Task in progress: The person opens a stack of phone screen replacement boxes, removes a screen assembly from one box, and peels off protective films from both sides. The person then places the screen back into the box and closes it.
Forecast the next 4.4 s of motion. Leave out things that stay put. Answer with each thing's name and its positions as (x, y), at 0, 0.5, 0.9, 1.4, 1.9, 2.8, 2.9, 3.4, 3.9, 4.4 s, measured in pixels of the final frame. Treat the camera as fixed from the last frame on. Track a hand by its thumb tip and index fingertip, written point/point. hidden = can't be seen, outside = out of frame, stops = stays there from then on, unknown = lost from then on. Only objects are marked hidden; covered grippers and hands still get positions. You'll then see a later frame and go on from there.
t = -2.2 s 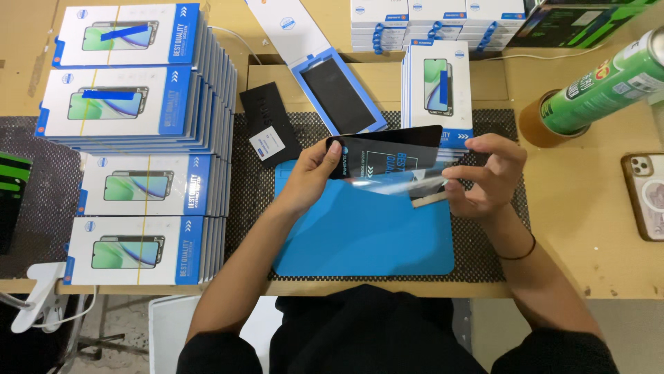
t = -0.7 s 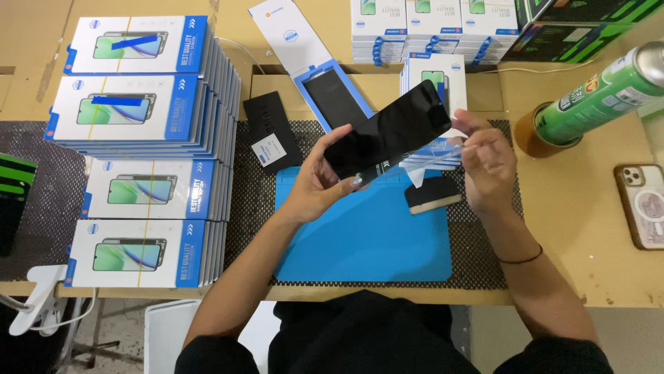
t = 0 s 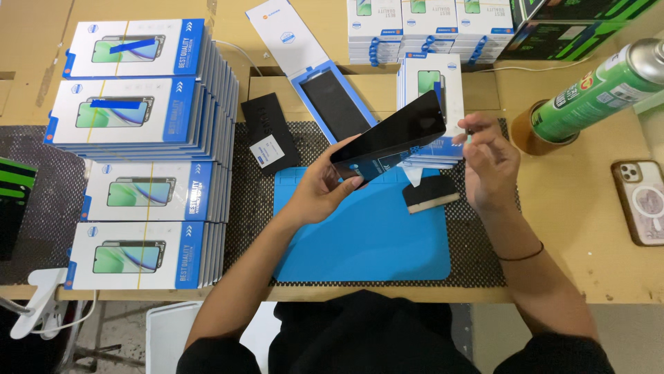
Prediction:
phone screen assembly: (389, 138) (399, 146) (404, 154) (359, 220) (360, 221) (360, 222) (360, 222) (359, 220) (355, 218) (351, 218)
black squeegee with felt edge: (431, 193) (431, 193) (431, 193) (431, 193) (414, 194) (347, 253) (348, 255) (345, 252) (332, 220) (333, 184)
left hand: (356, 185)/(356, 142) (367, 196)/(364, 155) (384, 212)/(373, 175) (356, 179)/(359, 171) (357, 183)/(356, 182) (364, 186)/(359, 184) (364, 184)/(359, 184) (363, 179)/(357, 178) (354, 167)/(352, 165) (340, 164)/(334, 170)
right hand: (469, 151)/(471, 155) (495, 135)/(484, 130) (428, 168)/(417, 161) (385, 214)/(382, 205) (416, 222)/(418, 195) (365, 288)/(357, 280) (364, 288)/(357, 279) (362, 282)/(353, 272) (354, 232)/(347, 230) (347, 184)/(346, 185)

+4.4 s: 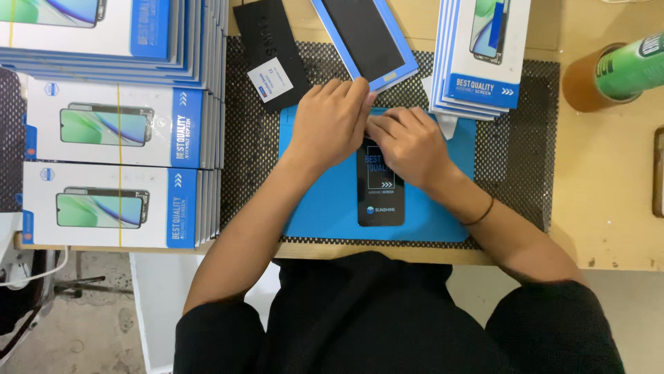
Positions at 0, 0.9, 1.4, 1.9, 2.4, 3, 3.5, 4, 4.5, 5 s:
phone screen assembly: (380, 172) (381, 171) (382, 172) (384, 171) (352, 160) (399, 117) (403, 116) (413, 96) (433, 68) (463, 64)
black squeegee with felt edge: (373, 133) (390, 192) (435, 203) (451, 193) stops
left hand: (374, 104)/(362, 110) (381, 134)/(367, 130) (382, 130)/(368, 127) (395, 139)/(353, 154) (365, 115)/(345, 155) (425, 147)/(399, 89) (403, 129)/(407, 72) (381, 116)/(389, 54) (423, 160)/(434, 110) (416, 155)/(427, 157)
right hand: (374, 128)/(372, 129) (381, 195)/(370, 189) (411, 202)/(419, 206) (403, 163)/(413, 172) (399, 183)/(383, 145) (413, 165)/(403, 172) (420, 157)/(408, 167) (431, 146)/(413, 143) (429, 155)/(429, 108) (466, 116)/(448, 116)

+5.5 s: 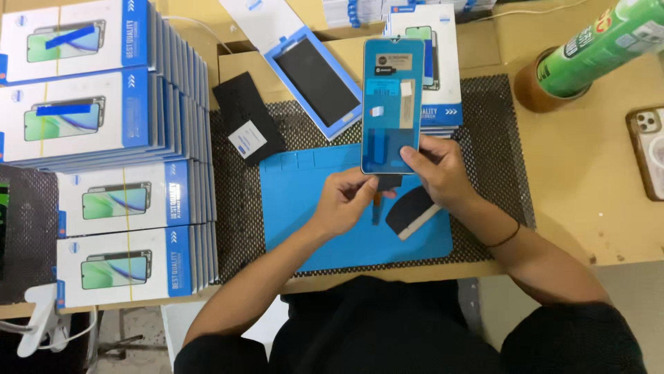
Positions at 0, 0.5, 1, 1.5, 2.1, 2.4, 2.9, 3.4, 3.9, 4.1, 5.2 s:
phone screen assembly: (392, 106) (388, 109) (401, 103) (436, 75) (451, 68) (450, 71) (432, 80) (419, 89) (360, 155) (356, 179) (352, 143)
left hand: (383, 187)/(392, 199) (390, 187)/(388, 185) (382, 186)/(392, 189) (391, 198)/(396, 167) (397, 220)/(404, 215) (399, 232)/(410, 229) (385, 229)/(397, 225) (387, 241)/(394, 229) (378, 199)/(390, 201) (379, 206)/(375, 207) (345, 164)/(336, 130)
right hand: (403, 157)/(393, 156) (394, 160)/(386, 160) (403, 154)/(392, 155) (435, 130)/(428, 128) (453, 110)/(443, 107) (451, 110)/(440, 113) (429, 128)/(429, 150) (417, 135)/(417, 151) (388, 177)/(375, 190) (392, 187)/(381, 210) (385, 181)/(366, 180)

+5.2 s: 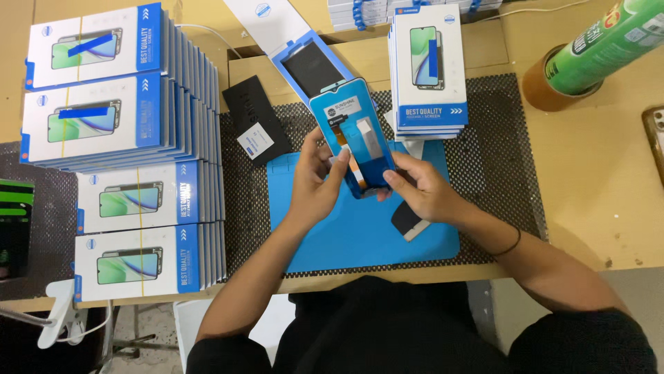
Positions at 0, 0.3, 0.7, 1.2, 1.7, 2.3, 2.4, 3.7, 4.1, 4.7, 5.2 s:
phone screen assembly: (354, 138) (358, 136) (367, 140) (365, 136) (365, 137) (375, 143) (373, 144) (377, 151) (376, 151) (377, 157) (381, 156)
left hand: (347, 159)/(338, 125) (344, 159)/(338, 126) (352, 165)/(343, 132) (355, 162)/(344, 120) (350, 165)/(342, 123) (357, 171)/(354, 131) (358, 171)/(354, 130) (363, 176)/(360, 140) (365, 178)/(355, 136) (371, 183)/(362, 142) (364, 179)/(366, 144)
right hand: (387, 176)/(368, 175) (385, 181)/(373, 170) (373, 190)/(379, 160) (377, 183)/(374, 174) (384, 187)/(378, 189) (379, 180)/(385, 166) (377, 180)/(376, 167) (376, 177)/(361, 153) (379, 173)/(365, 149) (380, 179)/(366, 155) (382, 179)/(371, 156)

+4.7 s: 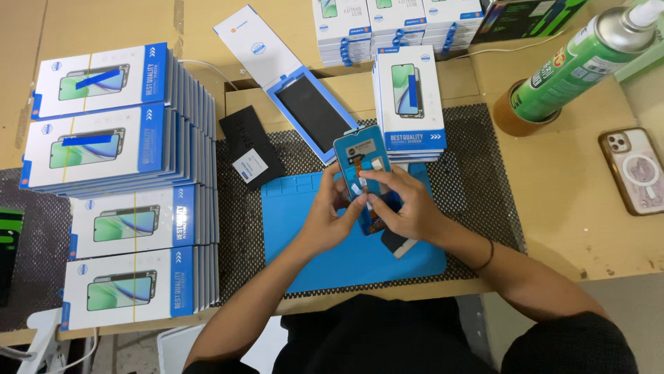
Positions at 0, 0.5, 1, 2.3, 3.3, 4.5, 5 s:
phone screen assembly: (367, 180) (370, 178) (367, 182) (364, 186) (389, 202) (364, 189) (336, 207)
white and blue screen box: (314, 114) (314, 114) (314, 114) (314, 114) (313, 115) (341, 208) (341, 208)
left hand: (362, 204)/(352, 166) (355, 201)/(356, 168) (363, 201)/(354, 173) (351, 196)/(349, 160) (336, 173)/(328, 157) (306, 197)/(308, 197) (269, 168)/(239, 157)
right hand: (370, 200)/(357, 178) (372, 200)/(362, 179) (367, 205)/(356, 183) (373, 200)/(362, 179) (414, 167)/(405, 169) (383, 158)/(384, 141) (338, 182)/(340, 164)

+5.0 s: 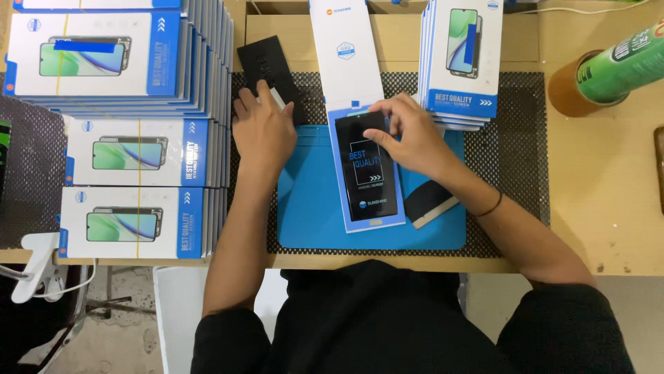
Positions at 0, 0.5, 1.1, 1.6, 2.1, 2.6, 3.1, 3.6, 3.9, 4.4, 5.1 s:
black foam sheet: (269, 75) (269, 75) (269, 75) (269, 75) (273, 78) (272, 75) (368, 155) (374, 169) (371, 170) (371, 170) hidden
small white card: (276, 100) (275, 87) (371, 136) (373, 127) (366, 131) (393, 110) (427, 126) (405, 145) (379, 157) (368, 156) hidden
left hand: (292, 111)/(261, 94) (280, 97)/(271, 110) (363, 137)/(382, 138) (353, 120)/(356, 124) (330, 105)/(325, 108) (314, 96)/(290, 110) (411, 210)/(388, 190) (379, 180)/(369, 136) (339, 117)/(330, 92) (329, 118)/(326, 97) (353, 147)/(346, 135)
right hand: (370, 138)/(375, 119) (370, 143)/(371, 118) (380, 137)/(379, 125) (380, 130)/(380, 132) (377, 136)/(375, 132) (402, 119)/(401, 110) (437, 135)/(439, 126) (417, 152)/(419, 129) (393, 168)/(388, 167) (384, 179)/(375, 169) (397, 176)/(388, 159)

